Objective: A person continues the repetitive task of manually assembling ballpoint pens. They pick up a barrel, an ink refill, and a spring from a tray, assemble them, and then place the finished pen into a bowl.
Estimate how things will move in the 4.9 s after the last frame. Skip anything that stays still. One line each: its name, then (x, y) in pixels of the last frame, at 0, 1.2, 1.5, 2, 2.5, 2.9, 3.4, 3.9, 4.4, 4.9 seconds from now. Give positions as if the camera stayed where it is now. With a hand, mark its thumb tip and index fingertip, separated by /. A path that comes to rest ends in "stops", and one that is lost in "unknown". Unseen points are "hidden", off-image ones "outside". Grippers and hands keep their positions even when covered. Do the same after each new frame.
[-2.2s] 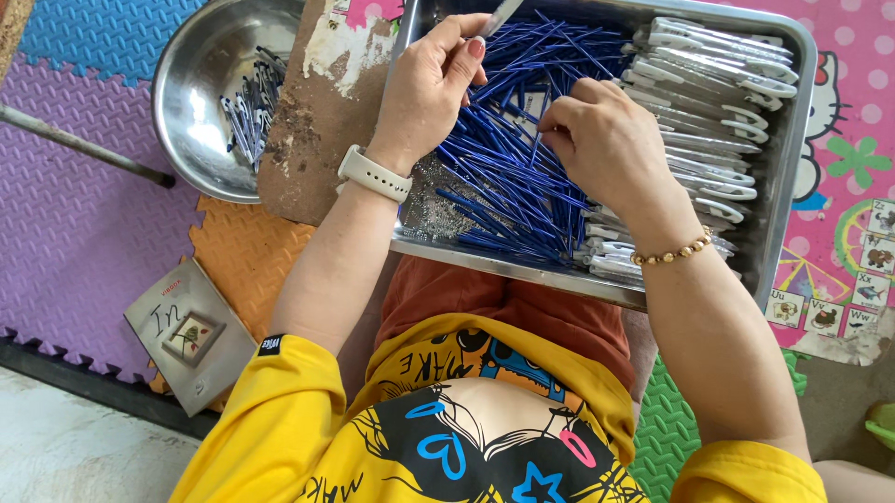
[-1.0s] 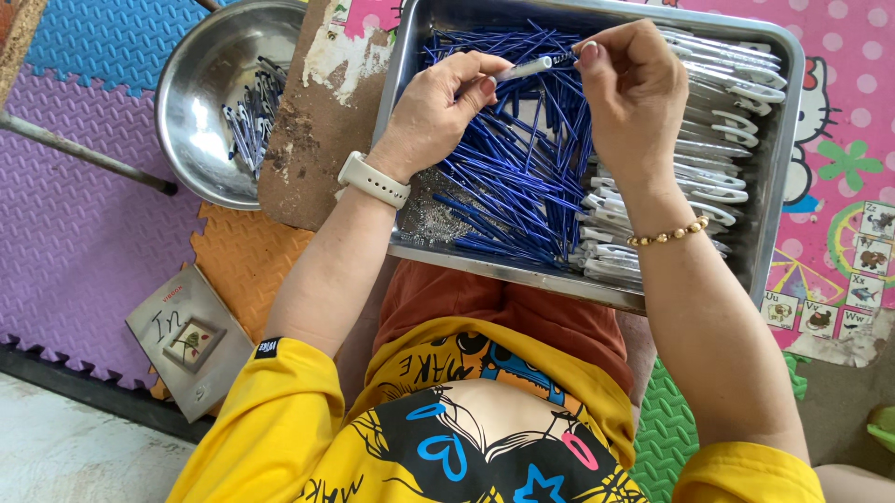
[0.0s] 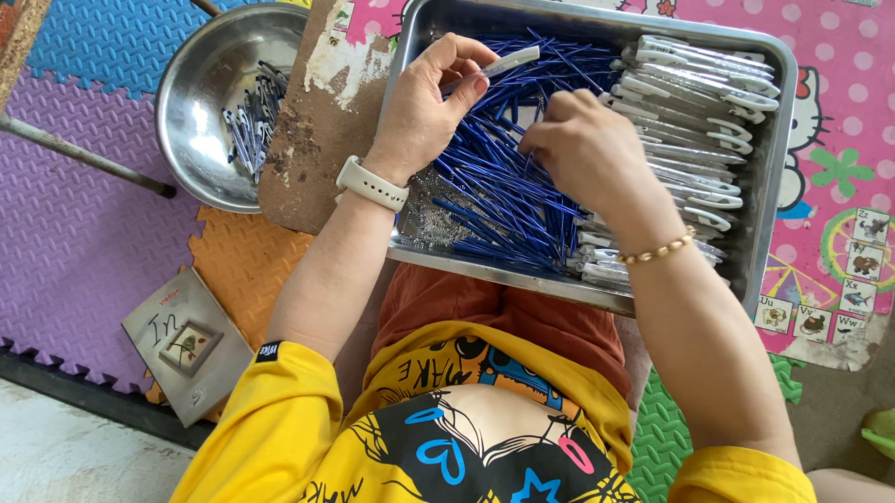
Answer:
clear pen barrel with white clip: (494, 68) (498, 74) (499, 76) (506, 99) (500, 64) (501, 66) (497, 62) (502, 70) (502, 89) (508, 94)
thin blue ink refill: hidden (587, 66) (573, 79) hidden hidden hidden hidden hidden hidden hidden
left hand: (490, 82)/(493, 63) (496, 88)/(500, 68) (499, 90)/(503, 72) (501, 104)/(512, 92) (497, 85)/(504, 62) (498, 85)/(502, 64) (495, 80)/(496, 59) (498, 89)/(501, 64) (501, 100)/(507, 82) (506, 104)/(512, 86)
right hand: (528, 154)/(521, 149) (602, 80)/(582, 65) (591, 89)/(569, 76) (583, 87)/(556, 50) (569, 103)/(565, 98) (540, 149)/(547, 150) (520, 143)/(523, 148) (569, 103)/(574, 91) (587, 99)/(576, 79) (591, 72)/(600, 61)

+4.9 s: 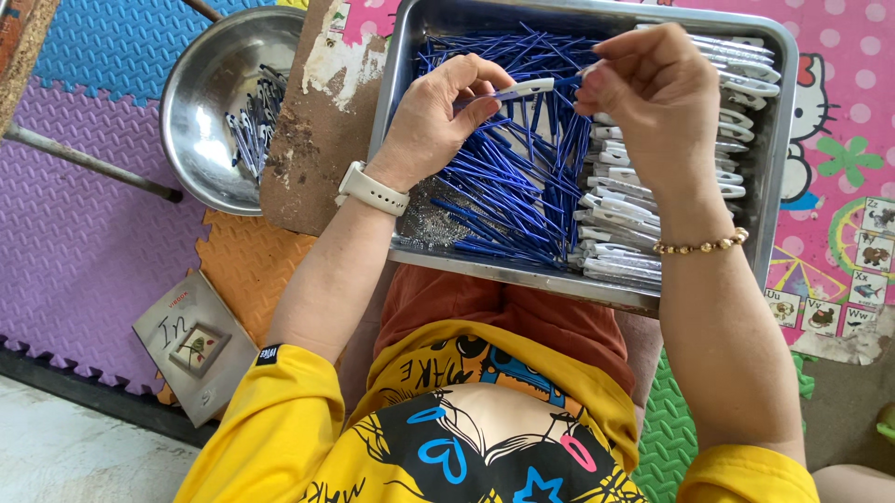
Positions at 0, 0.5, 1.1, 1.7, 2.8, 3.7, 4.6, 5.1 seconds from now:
clear pen barrel with white clip: (506, 92) (518, 96) (522, 94) (302, 11) hidden hidden hidden hidden
clear pen barrel with white clip: hidden hidden hidden hidden (486, 70) (481, 46) (494, 63) (504, 83)
thin blue ink refill: hidden hidden hidden hidden hidden hidden (521, 103) (562, 69)
left hand: (505, 103)/(510, 85) (512, 110)/(522, 89) (516, 109)/(525, 88) (298, 19)/outside (495, 61)/(485, 3) (475, 63)/(482, 46) (486, 77)/(493, 61) (499, 94)/(510, 77)
right hand: (589, 69)/(598, 56) (566, 81)/(572, 82) (570, 74)/(575, 79) (612, 158)/(623, 141) (496, 143)/(510, 133) (563, 144)/(568, 140) (535, 126)/(544, 114) (575, 67)/(592, 40)

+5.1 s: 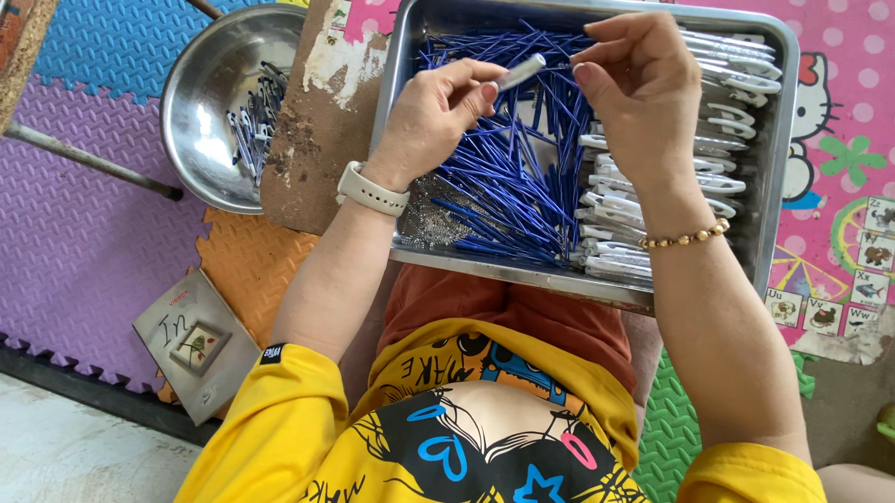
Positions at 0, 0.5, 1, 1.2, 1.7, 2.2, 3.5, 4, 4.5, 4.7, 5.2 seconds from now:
clear pen barrel with white clip: (503, 81) (513, 97) (513, 98) (514, 94) (517, 90) (475, 32) (497, 71) (490, 65) (499, 81) (503, 89) (506, 89)
blue pen plunger rod: hidden hidden hidden hidden hidden hidden hidden hidden (559, 79) (560, 78) (575, 62)
left hand: (499, 92)/(510, 75) (506, 108)/(518, 89) (503, 118)/(521, 91) (503, 113)/(523, 85) (506, 111)/(523, 86) (475, 61)/(482, 27) (490, 86)/(510, 58) (484, 80)/(500, 54) (494, 96)/(512, 68) (497, 101)/(516, 78) (500, 107)/(516, 78)
right hand: (575, 65)/(592, 38) (564, 81)/(574, 52) (566, 70)/(555, 49) (568, 61)/(569, 48) (563, 67)/(562, 58) (499, 138)/(510, 108) (541, 105)/(539, 56) (516, 140)/(517, 133) (563, 94)/(565, 76) (575, 90)/(555, 81) (605, 48)/(603, 43)

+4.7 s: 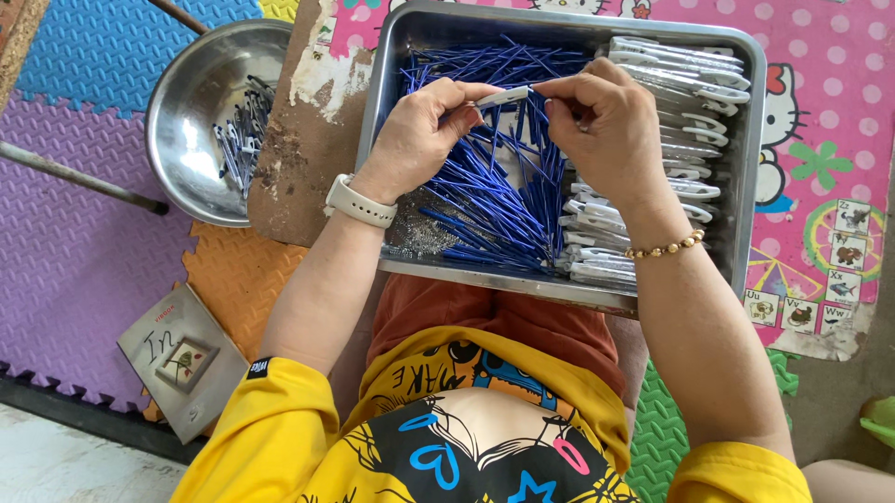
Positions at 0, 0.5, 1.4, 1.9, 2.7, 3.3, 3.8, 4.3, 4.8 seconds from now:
clear pen barrel with white clip: (487, 101) (490, 100) (503, 99) (504, 108) (479, 58) hidden hidden hidden hidden
clear pen barrel with white clip: hidden hidden hidden hidden hidden (567, 95) (530, 81) (468, 72) (461, 70)
blue pen plunger rod: (541, 89) (555, 74) hidden hidden hidden hidden hidden hidden hidden
left hand: (482, 112)/(499, 89) (485, 118)/(499, 89) (495, 124)/(512, 91) (496, 129)/(514, 97) (467, 93)/(484, 57) (145, 71)/(130, 37) (475, 101)/(517, 71) (456, 89)/(469, 77) (452, 86)/(464, 77)
right hand: (556, 101)/(537, 92) (583, 60)/(580, 56) (546, 77)/(548, 83) (540, 84)/(545, 98) (557, 124)/(569, 122) (584, 62)/(594, 75) (577, 68)/(575, 81) (522, 153)/(513, 125) (517, 160)/(504, 149)

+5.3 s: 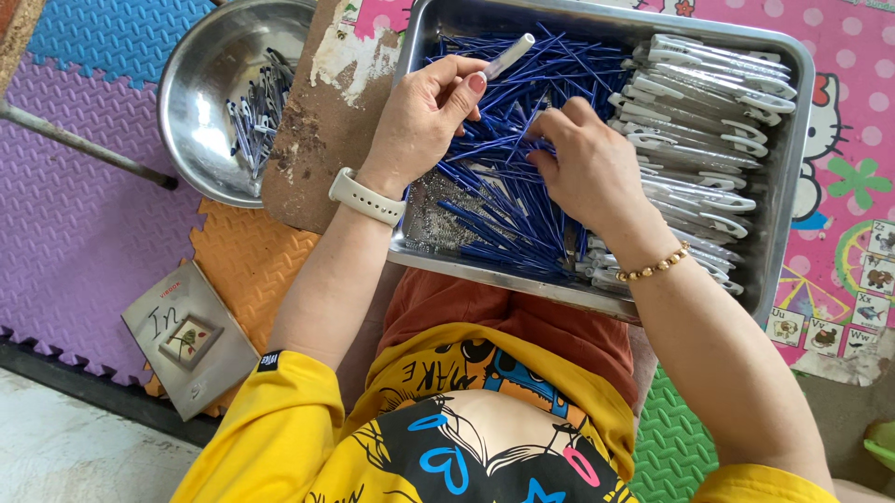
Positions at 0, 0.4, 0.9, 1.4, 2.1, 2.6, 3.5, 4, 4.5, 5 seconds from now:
clear pen barrel with white clip: (496, 66) (496, 72) (497, 77) (497, 81) (504, 103) (499, 113) (499, 115) (504, 134) (492, 85) (490, 84)
thin blue ink refill: hidden hidden hidden hidden (596, 90) (576, 107) (555, 109) hidden hidden hidden
left hand: (485, 83)/(495, 73) (487, 87)/(497, 80) (488, 91)/(496, 81) (488, 93)/(496, 86) (496, 109)/(509, 102) (502, 124)/(506, 102) (501, 126)/(505, 104) (506, 141)/(516, 126) (492, 102)/(498, 80) (492, 101)/(495, 80)
right hand: (530, 152)/(532, 133) (492, 213)/(508, 186) (499, 178)/(502, 162) (502, 179)/(506, 174) (574, 105)/(574, 95) (564, 123)/(568, 111) (570, 120)/(557, 105) (528, 155)/(533, 31) (466, 183)/(470, 167) (502, 167)/(500, 157)

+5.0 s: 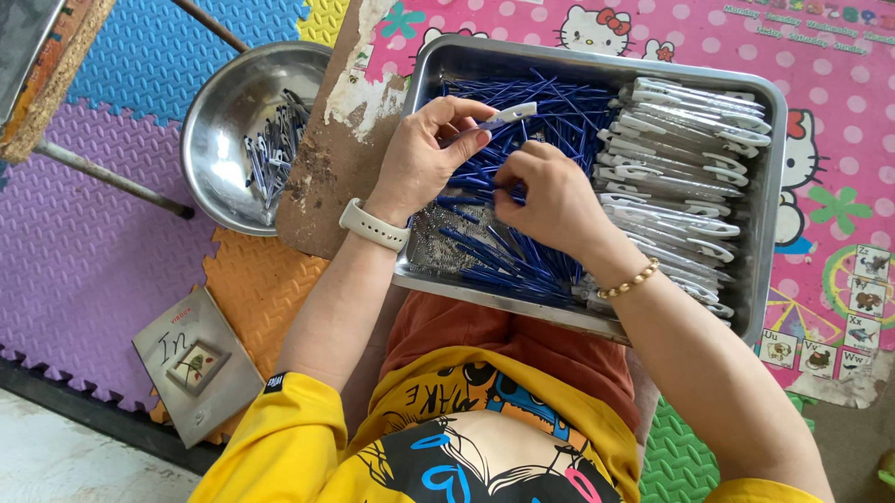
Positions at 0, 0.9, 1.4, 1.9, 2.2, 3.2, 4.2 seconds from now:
clear pen barrel with white clip: (491, 122) (499, 137) (501, 141) (504, 136) (501, 133) (506, 138) (503, 143)
left hand: (492, 136)/(495, 118) (501, 149)/(504, 125) (502, 154)/(505, 131) (506, 152)/(507, 127) (504, 146)/(505, 122) (508, 149)/(512, 131) (504, 156)/(508, 135)
right hand: (502, 196)/(501, 187) (576, 118)/(575, 121) (564, 124)/(562, 122) (548, 124)/(550, 112) (589, 105)/(588, 97) (562, 125)/(557, 124) (570, 129)/(564, 117)

